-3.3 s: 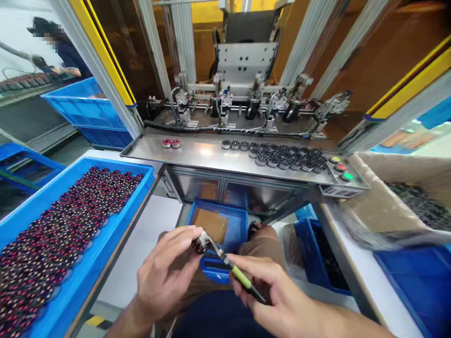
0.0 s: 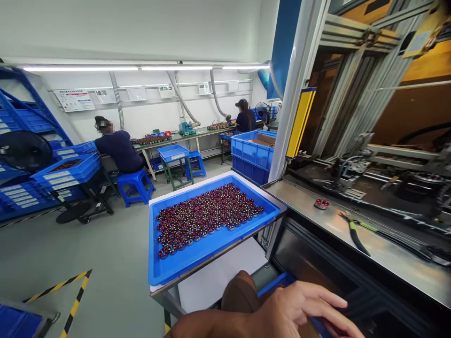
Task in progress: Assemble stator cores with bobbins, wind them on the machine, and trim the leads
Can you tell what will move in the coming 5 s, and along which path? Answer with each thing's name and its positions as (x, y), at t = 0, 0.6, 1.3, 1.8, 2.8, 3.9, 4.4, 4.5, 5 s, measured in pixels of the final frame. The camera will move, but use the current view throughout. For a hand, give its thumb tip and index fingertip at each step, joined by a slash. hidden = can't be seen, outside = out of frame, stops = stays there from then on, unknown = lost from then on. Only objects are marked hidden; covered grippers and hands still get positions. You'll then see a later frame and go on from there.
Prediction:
wound stator with red coils: hidden hidden (343, 337) outside outside outside outside outside outside

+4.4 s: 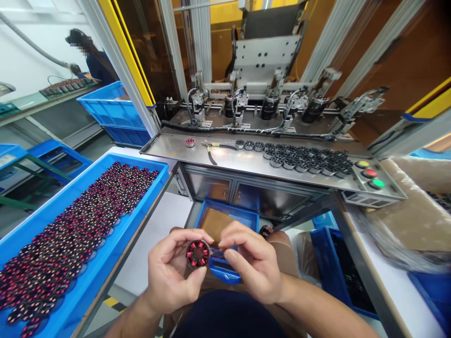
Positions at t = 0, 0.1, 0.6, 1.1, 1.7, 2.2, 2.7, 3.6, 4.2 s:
wound stator with red coils: (198, 253) (199, 254) (201, 257) (206, 259) (203, 251) (206, 247) (192, 261) (206, 253) (208, 252)
left hand: (205, 262)/(204, 240) (205, 264)/(205, 241) (209, 265)/(206, 241) (215, 275)/(215, 245) (214, 265)/(198, 243) (199, 261)/(211, 240) (165, 287)/(182, 247) (199, 259)/(216, 255) (189, 277)/(189, 239)
right hand: (223, 255)/(217, 252) (222, 257)/(215, 250) (223, 273)/(217, 263) (218, 286)/(211, 273) (223, 254)/(216, 257) (223, 248)/(216, 254) (211, 249)/(204, 258) (223, 264)/(217, 263) (221, 245)/(220, 249)

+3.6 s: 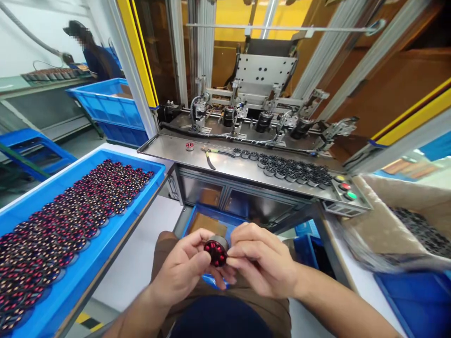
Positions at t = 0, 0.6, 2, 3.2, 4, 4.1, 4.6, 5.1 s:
wound stator with red coils: (216, 251) (218, 249) (224, 253) (217, 224) (232, 240) (232, 240) (231, 239) (229, 247)
left hand: (209, 256)/(222, 254) (203, 272)/(198, 237) (199, 235)/(218, 230) (218, 239)/(213, 223) (233, 262)/(225, 223) (234, 259)/(230, 226) (233, 252)/(234, 226) (221, 258)/(233, 233)
right hand: (233, 260)/(228, 259) (232, 243)/(229, 247) (231, 237)/(231, 243) (226, 241)/(227, 254) (234, 252)/(240, 229) (238, 253)/(243, 229) (248, 241)/(249, 249) (246, 247)/(248, 252)

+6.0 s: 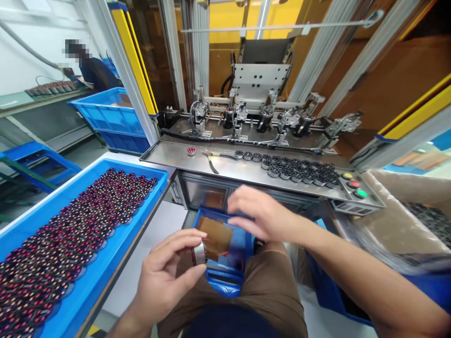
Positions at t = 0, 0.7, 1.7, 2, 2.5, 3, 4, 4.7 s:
green-handled wire cutters: (213, 160) (215, 160) (242, 277) (243, 276) (242, 279) (240, 276) (248, 262) (261, 290)
wound stator with red coils: (199, 253) (188, 241) (213, 241) (213, 240) (213, 247) (213, 250) (217, 252) (219, 251)
left hand: (200, 265)/(200, 244) (185, 247)/(184, 229) (217, 250)/(214, 228) (217, 250)/(214, 228) (205, 252)/(211, 242) (208, 257)/(214, 247) (210, 262)/(211, 241) (209, 261)/(219, 250)
right hand: (228, 215)/(228, 211) (213, 163)/(215, 157) (241, 303)/(230, 256) (244, 293)/(231, 257) (248, 298)/(231, 257) (246, 295)/(228, 256) (254, 281)/(235, 243) (280, 328)/(243, 271)

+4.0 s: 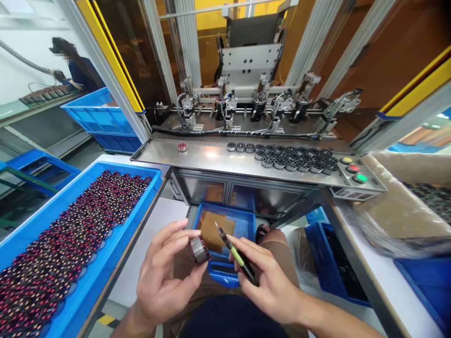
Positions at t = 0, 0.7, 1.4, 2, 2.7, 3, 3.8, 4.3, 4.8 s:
green-handled wire cutters: (237, 256) (242, 287) (239, 281) (241, 264) (235, 266) (233, 266) (239, 244) (215, 152) (209, 154)
wound stator with red coils: (199, 250) (201, 248) (200, 250) (191, 249) (171, 253) (171, 257) (135, 253) (111, 233) hidden
left hand: (196, 260)/(189, 240) (194, 259)/(195, 249) (194, 263)/(191, 250) (189, 256)/(189, 246) (163, 263)/(161, 224) (166, 268)/(157, 225) (137, 257)/(127, 232) (120, 228)/(117, 223) (149, 163)/(145, 156)
right hand: (244, 276)/(223, 239) (263, 323)/(222, 269) (247, 314)/(226, 299) (245, 293)/(230, 249) (243, 290)/(228, 250) (240, 292)/(227, 251) (243, 257)/(230, 229) (217, 159)/(216, 147) (208, 158)/(211, 154)

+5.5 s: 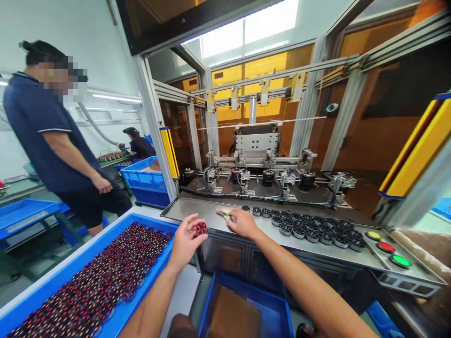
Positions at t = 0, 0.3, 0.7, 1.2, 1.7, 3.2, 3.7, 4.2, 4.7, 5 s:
wound stator with red coils: (200, 228) (197, 287) (232, 328) (236, 310) (238, 318) (231, 318) (229, 325) (234, 334) (223, 333) (218, 334)
left hand: (207, 231)/(198, 215) (202, 300)/(185, 270) outside/(219, 292) (243, 326)/(227, 283) outside/(232, 288) outside/(234, 302) outside/(230, 312) outside/(237, 316) outside/(221, 313) outside/(220, 313)
right hand: (225, 218)/(226, 214) (217, 260)/(217, 262) outside outside (255, 319)/outside (249, 328)/outside (252, 311)/(254, 336) (247, 311)/(249, 330) outside outside

